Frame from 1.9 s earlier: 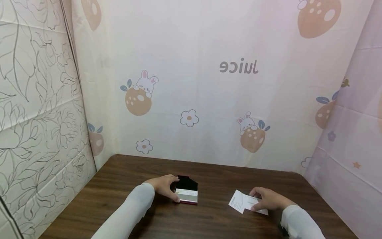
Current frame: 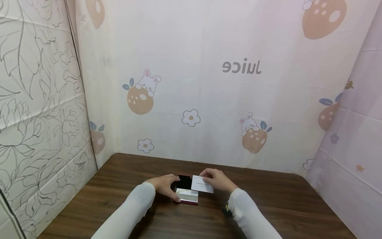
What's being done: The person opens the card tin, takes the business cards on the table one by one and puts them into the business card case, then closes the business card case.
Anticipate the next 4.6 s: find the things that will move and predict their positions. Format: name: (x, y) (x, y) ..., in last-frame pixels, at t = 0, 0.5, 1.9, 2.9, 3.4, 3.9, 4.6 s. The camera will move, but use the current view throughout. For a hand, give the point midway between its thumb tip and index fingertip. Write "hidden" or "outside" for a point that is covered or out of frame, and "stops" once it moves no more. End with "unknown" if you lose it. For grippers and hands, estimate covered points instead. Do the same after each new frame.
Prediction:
white business card: (202, 184) (189, 186) (185, 191) (185, 191) stops
white business card: (240, 201) (240, 201) (240, 201) (240, 201) (240, 201) (240, 201) (247, 206)
right hand: (208, 179) (194, 181) (192, 191) (194, 190) (210, 187) (236, 194) (252, 207)

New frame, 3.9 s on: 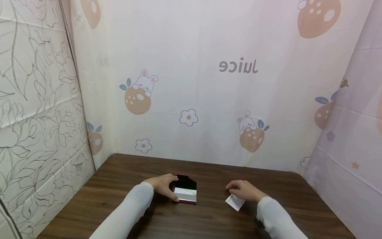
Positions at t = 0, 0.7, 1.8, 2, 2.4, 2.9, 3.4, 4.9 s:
white business card: (236, 200) (242, 202) (244, 201) (245, 201) (246, 201) (245, 200) (240, 194) (185, 185)
right hand: (234, 192) (249, 204) (251, 202) (251, 202) (251, 201) (250, 196) (245, 190) (191, 180)

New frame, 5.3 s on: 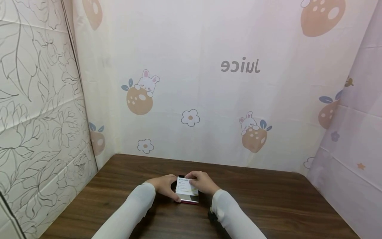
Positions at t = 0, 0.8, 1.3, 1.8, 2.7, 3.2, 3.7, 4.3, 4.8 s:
left hand: (186, 193) (186, 191) (186, 191) (186, 192) (187, 188) (187, 180) (188, 177) (189, 175) (188, 185)
right hand: (193, 182) (192, 192) (197, 193) (201, 198) (204, 202) (203, 200) stops

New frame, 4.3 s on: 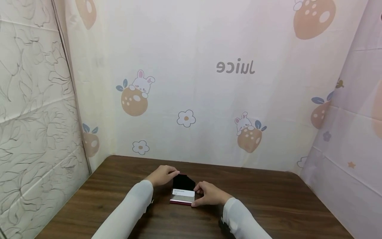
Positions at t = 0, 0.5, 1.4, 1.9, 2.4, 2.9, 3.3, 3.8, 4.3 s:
red business card case: (183, 196) (183, 196) (184, 197) (184, 198) (183, 197) (183, 196) (184, 197) (191, 198) (199, 199)
left hand: (185, 176) (183, 184) (183, 199) (184, 201) (183, 201) (181, 198) (181, 200) (189, 200) (197, 201)
right hand: (199, 199) (199, 197) (200, 199) (199, 199) (199, 198) (198, 196) (198, 199) (205, 200) (214, 201)

